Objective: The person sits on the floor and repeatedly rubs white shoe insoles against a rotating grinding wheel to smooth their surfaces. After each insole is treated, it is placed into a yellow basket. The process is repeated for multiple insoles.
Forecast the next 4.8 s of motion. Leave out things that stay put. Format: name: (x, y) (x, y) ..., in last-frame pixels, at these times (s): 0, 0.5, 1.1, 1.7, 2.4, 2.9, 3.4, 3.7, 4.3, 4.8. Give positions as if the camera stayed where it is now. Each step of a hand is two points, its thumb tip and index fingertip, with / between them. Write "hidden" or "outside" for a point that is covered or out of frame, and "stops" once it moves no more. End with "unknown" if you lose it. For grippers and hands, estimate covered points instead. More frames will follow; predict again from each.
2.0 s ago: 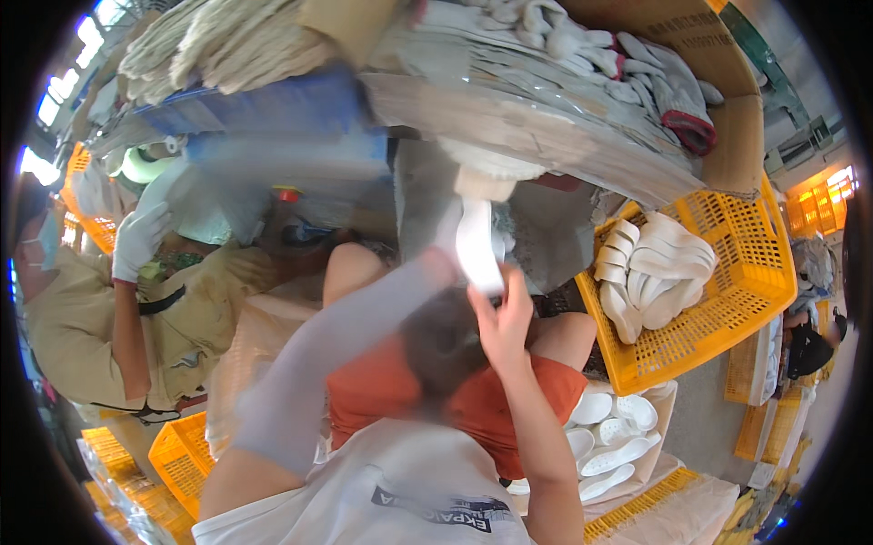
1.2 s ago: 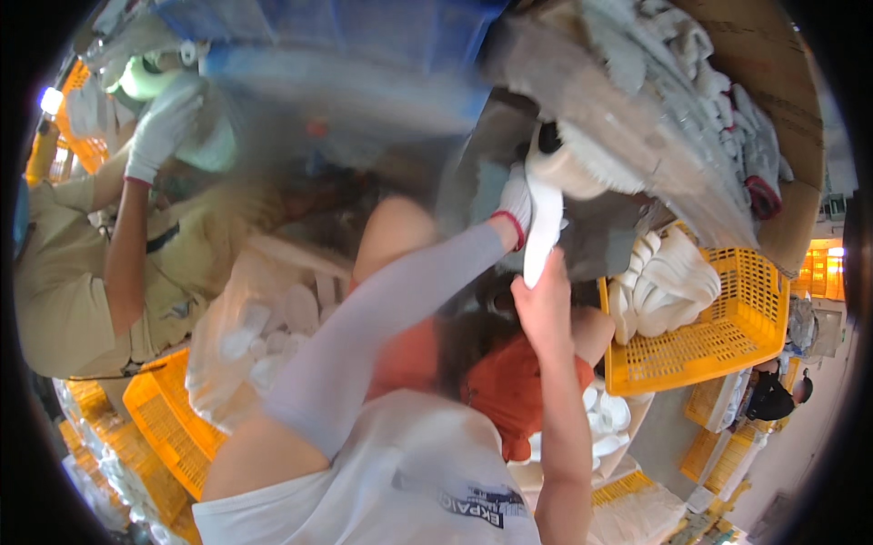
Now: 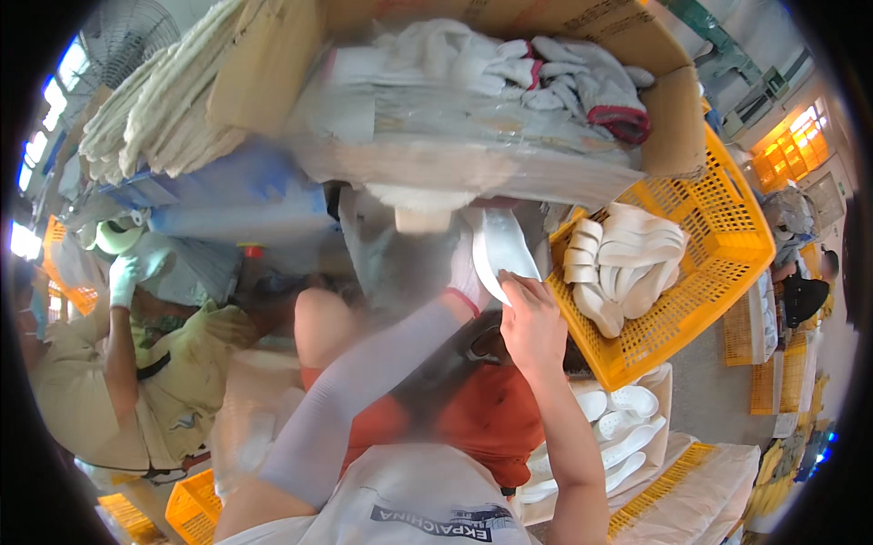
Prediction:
white shoe insole: (502, 253) (442, 284) (454, 258) (449, 299) (416, 315) (427, 296) (447, 296) (604, 422) hidden hidden
white shoe insole: hidden hidden hidden hidden hidden hidden hidden (652, 290) (589, 320) (494, 247)
left hand: (482, 229)/(494, 216) (442, 240)/(453, 243) (435, 224)/(465, 221) (433, 216)/(452, 222) (427, 286)/(425, 279) (401, 237)/(424, 233) (433, 256)/(471, 284) (601, 398)/(592, 384) (555, 281)/(569, 289) (476, 236)/(483, 227)
right hand: (512, 286)/(505, 266) (448, 316)/(453, 313) (450, 284)/(455, 278) (415, 260)/(432, 240) (435, 284)/(430, 276) (423, 319)/(445, 294) (442, 360)/(458, 332) (658, 297)/(658, 289) (589, 365)/(586, 358) (512, 285)/(535, 259)

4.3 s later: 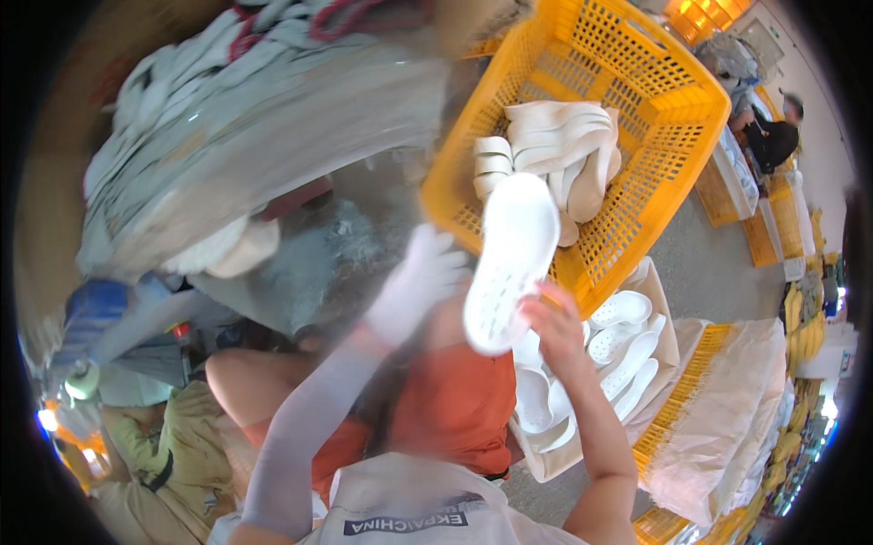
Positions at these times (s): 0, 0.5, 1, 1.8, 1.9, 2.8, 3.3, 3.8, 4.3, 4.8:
white shoe insole: (511, 262) (362, 227) (327, 226) (364, 226) (360, 226) (319, 241) (332, 259) (366, 313) (315, 310) (364, 240)
left hand: (434, 243)/(463, 242) (346, 220)/(354, 205) (328, 249)/(312, 237) (341, 211)/(348, 200) (339, 212)/(347, 201) (303, 257)/(295, 252) (325, 240)/(325, 228) (321, 275)/(344, 263) (297, 263)/(320, 262) (351, 232)/(368, 205)
right hand: (532, 315)/(524, 310) (380, 272)/(400, 227) (337, 227)/(349, 213) (376, 263)/(386, 220) (374, 258)/(382, 218) (339, 222)/(342, 221) (324, 255)/(330, 225) (397, 343)/(389, 336) (301, 365)/(312, 351) (378, 318)/(362, 300)

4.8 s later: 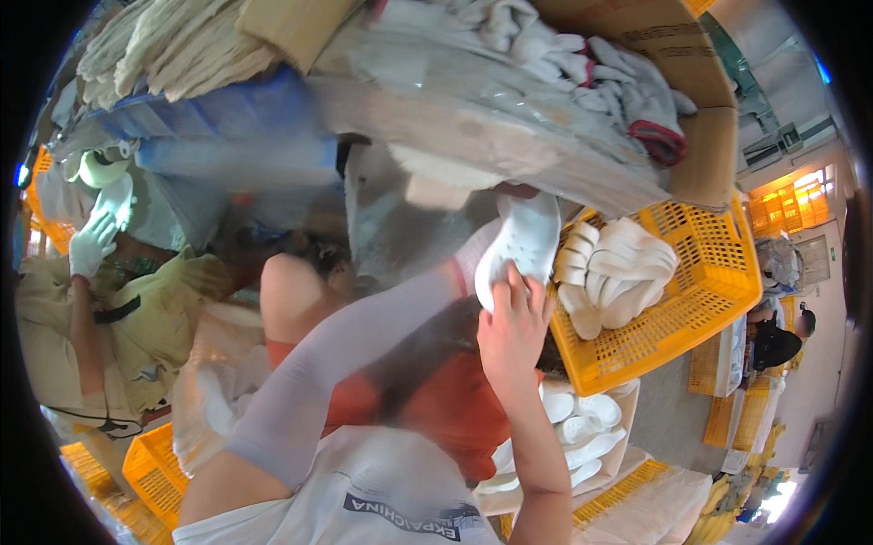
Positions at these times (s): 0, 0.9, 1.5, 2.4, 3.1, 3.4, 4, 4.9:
white shoe insole: (518, 248) (437, 223) (447, 242) (435, 219) (434, 254) (430, 288) (604, 416) hidden
left hand: (507, 235)/(531, 226) (419, 198)/(442, 205) (425, 190)/(449, 193) (426, 214)/(439, 209) (388, 177)/(406, 173) (395, 203)/(413, 200) (453, 279)/(455, 290) (614, 312)/(605, 301)
right hand: (494, 309)/(500, 289) (422, 252)/(441, 246) (428, 261)/(446, 241) (424, 229)/(441, 229) (447, 283)/(452, 260) (430, 353)/(450, 312) (589, 419)/(598, 415) (642, 331)/(656, 323)

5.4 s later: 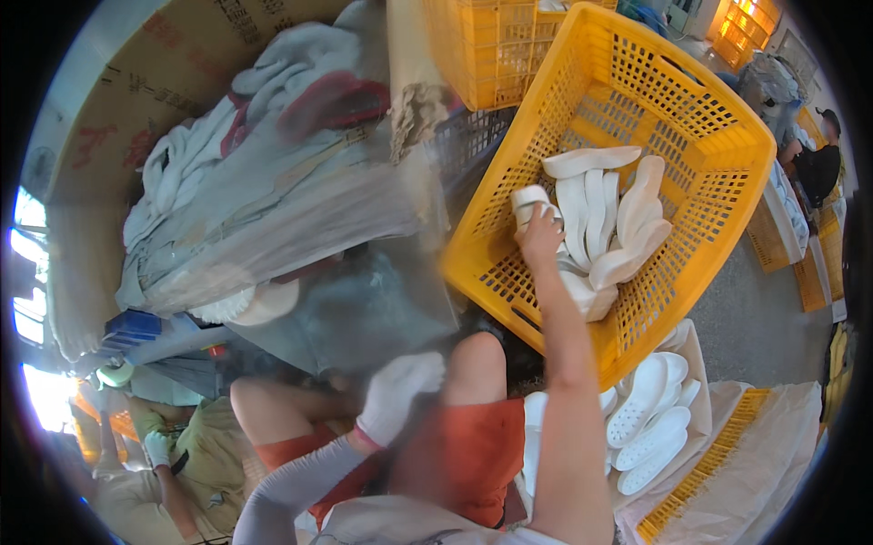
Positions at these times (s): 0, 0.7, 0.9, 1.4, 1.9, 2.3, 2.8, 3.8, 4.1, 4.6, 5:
white shoe insole: hidden (568, 315) (552, 297) (491, 319) (380, 343) (379, 275) (342, 284) (367, 284) (336, 290) (340, 340) (352, 337)
white shoe insole: hidden (600, 284) (583, 273) (586, 264) (589, 286) stops
left hand: (428, 364)/(439, 359) (570, 265)/(566, 256) (566, 272)/(584, 275) (489, 319)/(519, 313) (376, 330)/(391, 320) (361, 261)/(371, 246) (338, 281)/(342, 280) (361, 266)/(370, 264) (322, 289)/(325, 289) (331, 322)/(346, 314) (351, 328)/(354, 311)
right hand: (519, 234)/(543, 203) (582, 360)/(569, 336) (582, 352)/(568, 335) (614, 325)/(617, 303) (425, 392)/(423, 353) (372, 309)/(410, 272) (338, 291)/(358, 279) (360, 330)/(361, 293) (345, 297)/(339, 272) (336, 294)/(352, 269) (364, 357)/(372, 314)

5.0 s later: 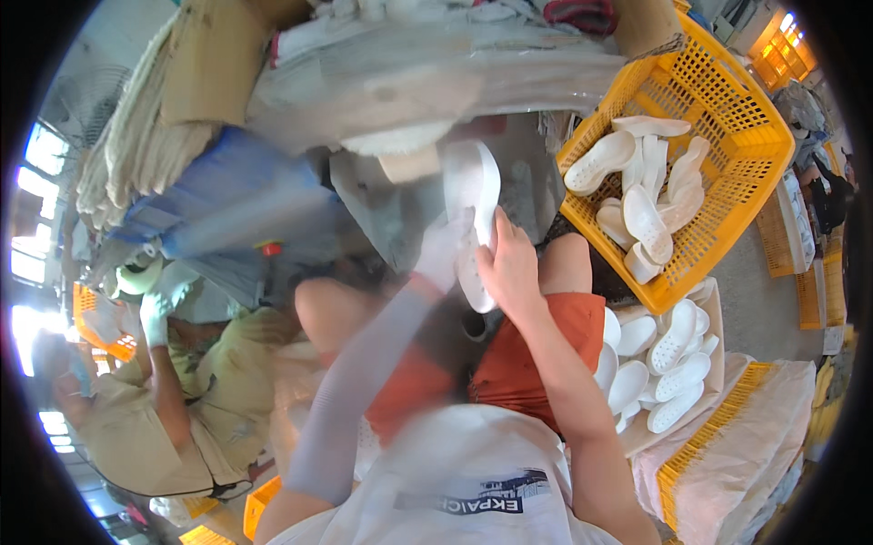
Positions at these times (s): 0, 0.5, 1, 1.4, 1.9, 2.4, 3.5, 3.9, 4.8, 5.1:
white shoe insole: (472, 221) (491, 201) (496, 211) (500, 176) (474, 223) (433, 200) (455, 203) (453, 240) (467, 240) (436, 194)
left hand: (473, 212)/(474, 199) (478, 191)/(495, 186) (483, 205)/(498, 198) (467, 164)/(478, 156) (471, 231)/(484, 228) (406, 176)/(431, 174) (435, 168)/(445, 168) (457, 199)/(459, 198) (452, 199)/(469, 203) (418, 177)/(440, 178)
right hand: (484, 240)/(499, 199) (500, 236)/(522, 196) (510, 243)/(533, 196) (524, 178)/(524, 164) (488, 291)/(497, 253) (414, 230)/(439, 225) (436, 226)/(448, 210) (480, 303)/(466, 274) (503, 297)/(510, 292) (436, 205)/(448, 201)

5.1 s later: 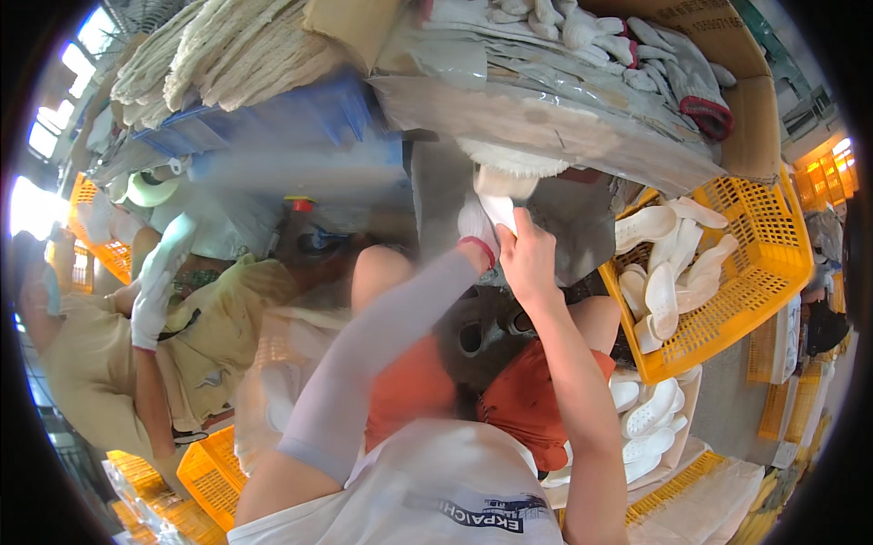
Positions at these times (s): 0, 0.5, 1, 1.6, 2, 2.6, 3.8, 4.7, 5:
white shoe insole: (498, 213) (534, 259) (487, 252) (507, 255) (528, 260) (510, 226) (541, 282) (523, 280) (682, 417)
left hand: (481, 188)/(500, 196) (499, 201)/(513, 211) (460, 196)/(469, 195) (492, 226)/(503, 203) (512, 230)/(524, 215) (492, 227)/(506, 214) (511, 245)/(495, 210) (485, 225)/(504, 233) (522, 256)/(527, 268)
right hand: (503, 226)/(516, 228) (495, 219)/(507, 214) (490, 234)/(498, 218) (515, 236)/(523, 218) (543, 239)/(555, 224) (509, 249)/(529, 235) (561, 292)/(566, 278) (521, 320)/(540, 282) (667, 421)/(684, 417)

